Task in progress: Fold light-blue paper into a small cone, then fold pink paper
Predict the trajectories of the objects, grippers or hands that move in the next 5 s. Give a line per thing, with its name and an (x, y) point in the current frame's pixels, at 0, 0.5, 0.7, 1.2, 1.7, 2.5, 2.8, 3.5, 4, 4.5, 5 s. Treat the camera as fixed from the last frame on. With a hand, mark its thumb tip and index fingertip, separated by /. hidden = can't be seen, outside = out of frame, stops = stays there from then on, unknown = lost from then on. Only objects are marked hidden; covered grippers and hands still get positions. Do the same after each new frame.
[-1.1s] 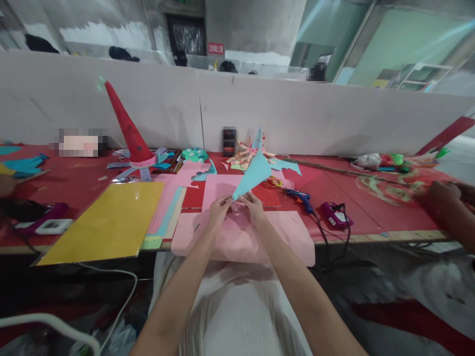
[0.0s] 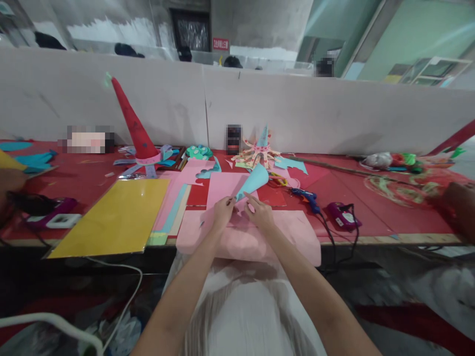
right hand: (247, 205)/(243, 202) (247, 205)/(241, 198) (247, 205)/(242, 199) (246, 206)/(240, 203) (247, 205)/(241, 201) (248, 203)/(244, 201) (246, 205)/(242, 203) (251, 200)/(251, 187) (246, 200)/(249, 185) (244, 203)/(243, 191) (243, 204)/(241, 193)

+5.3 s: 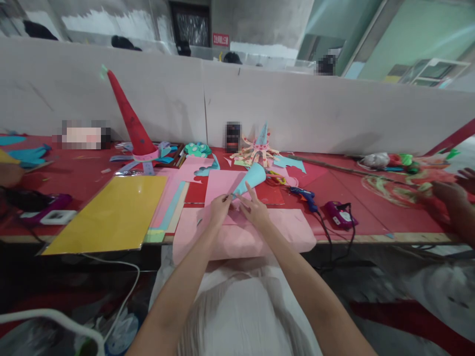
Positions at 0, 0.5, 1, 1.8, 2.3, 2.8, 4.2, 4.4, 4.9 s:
light-blue paper cone: (252, 179) (262, 173) (286, 186) (287, 186) (274, 202) (242, 219) (239, 191) (245, 163) (240, 177)
left hand: (232, 195)/(234, 204) (236, 195)/(238, 195) (233, 190)/(239, 197) (235, 193)/(236, 200) (232, 190)/(232, 190) (240, 197)/(239, 189) (238, 202)/(242, 198) (245, 200)/(245, 191) (243, 196)/(244, 197)
right hand: (242, 204)/(236, 195) (254, 192)/(250, 195) (262, 189)/(267, 199) (257, 193)/(263, 200) (248, 201)/(250, 196) (252, 201)/(249, 191) (273, 186)/(268, 192) (261, 190)/(260, 192) (244, 203)/(242, 207)

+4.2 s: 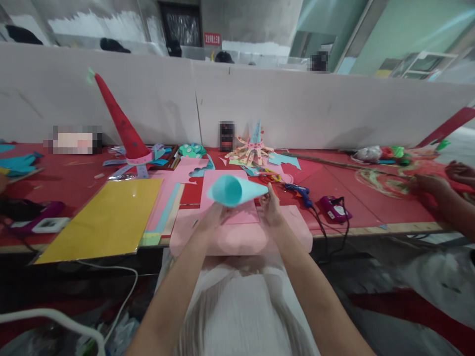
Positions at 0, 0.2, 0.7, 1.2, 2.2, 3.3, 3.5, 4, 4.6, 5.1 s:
light-blue paper cone: (235, 191) (239, 162) (235, 177) (243, 185) (243, 182) (240, 187) (240, 187) (240, 192) (241, 195) (238, 195)
left hand: (233, 201)/(238, 197) (241, 199)/(240, 190) (238, 196)/(239, 196) (243, 201)/(241, 202) (239, 198)/(233, 192) (238, 196)/(236, 201) (238, 196)/(235, 201) (235, 195)/(232, 202) stops
right hand: (267, 184)/(263, 190) (255, 188)/(255, 191) (239, 202)/(237, 206) (243, 196)/(243, 198) (244, 196)/(244, 200) (243, 197)/(243, 200) (245, 195)/(245, 200) (246, 194)/(247, 200) (246, 194)/(247, 197) (247, 191)/(246, 194)

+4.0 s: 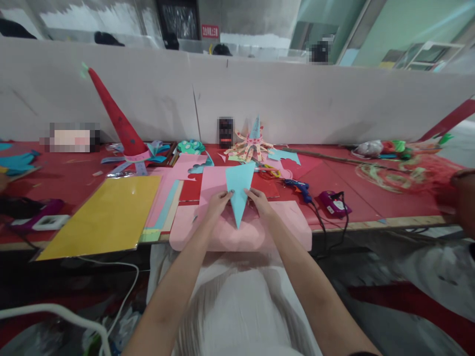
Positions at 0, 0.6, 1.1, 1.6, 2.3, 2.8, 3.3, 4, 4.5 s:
light-blue paper cone: (239, 188) (240, 191) (237, 192) (238, 193) (238, 193) (239, 195) (238, 195) (238, 196) (239, 199)

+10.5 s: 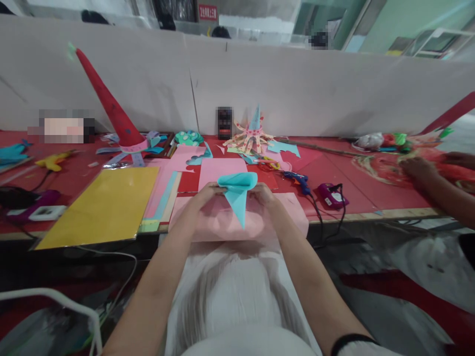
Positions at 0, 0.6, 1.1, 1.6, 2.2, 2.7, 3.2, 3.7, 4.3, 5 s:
light-blue paper cone: (237, 193) (241, 196) (241, 200) (215, 162) (244, 170) (238, 173) (237, 174) (238, 185) (238, 194) (235, 198)
left hand: (228, 190)/(229, 188) (228, 190)/(230, 188) (231, 191)/(232, 190) (203, 170)/(201, 164) (230, 180)/(229, 169) (230, 181)/(227, 178) (227, 181)/(227, 180) (231, 185)/(230, 183) (230, 188)/(229, 188) (222, 189)/(227, 186)

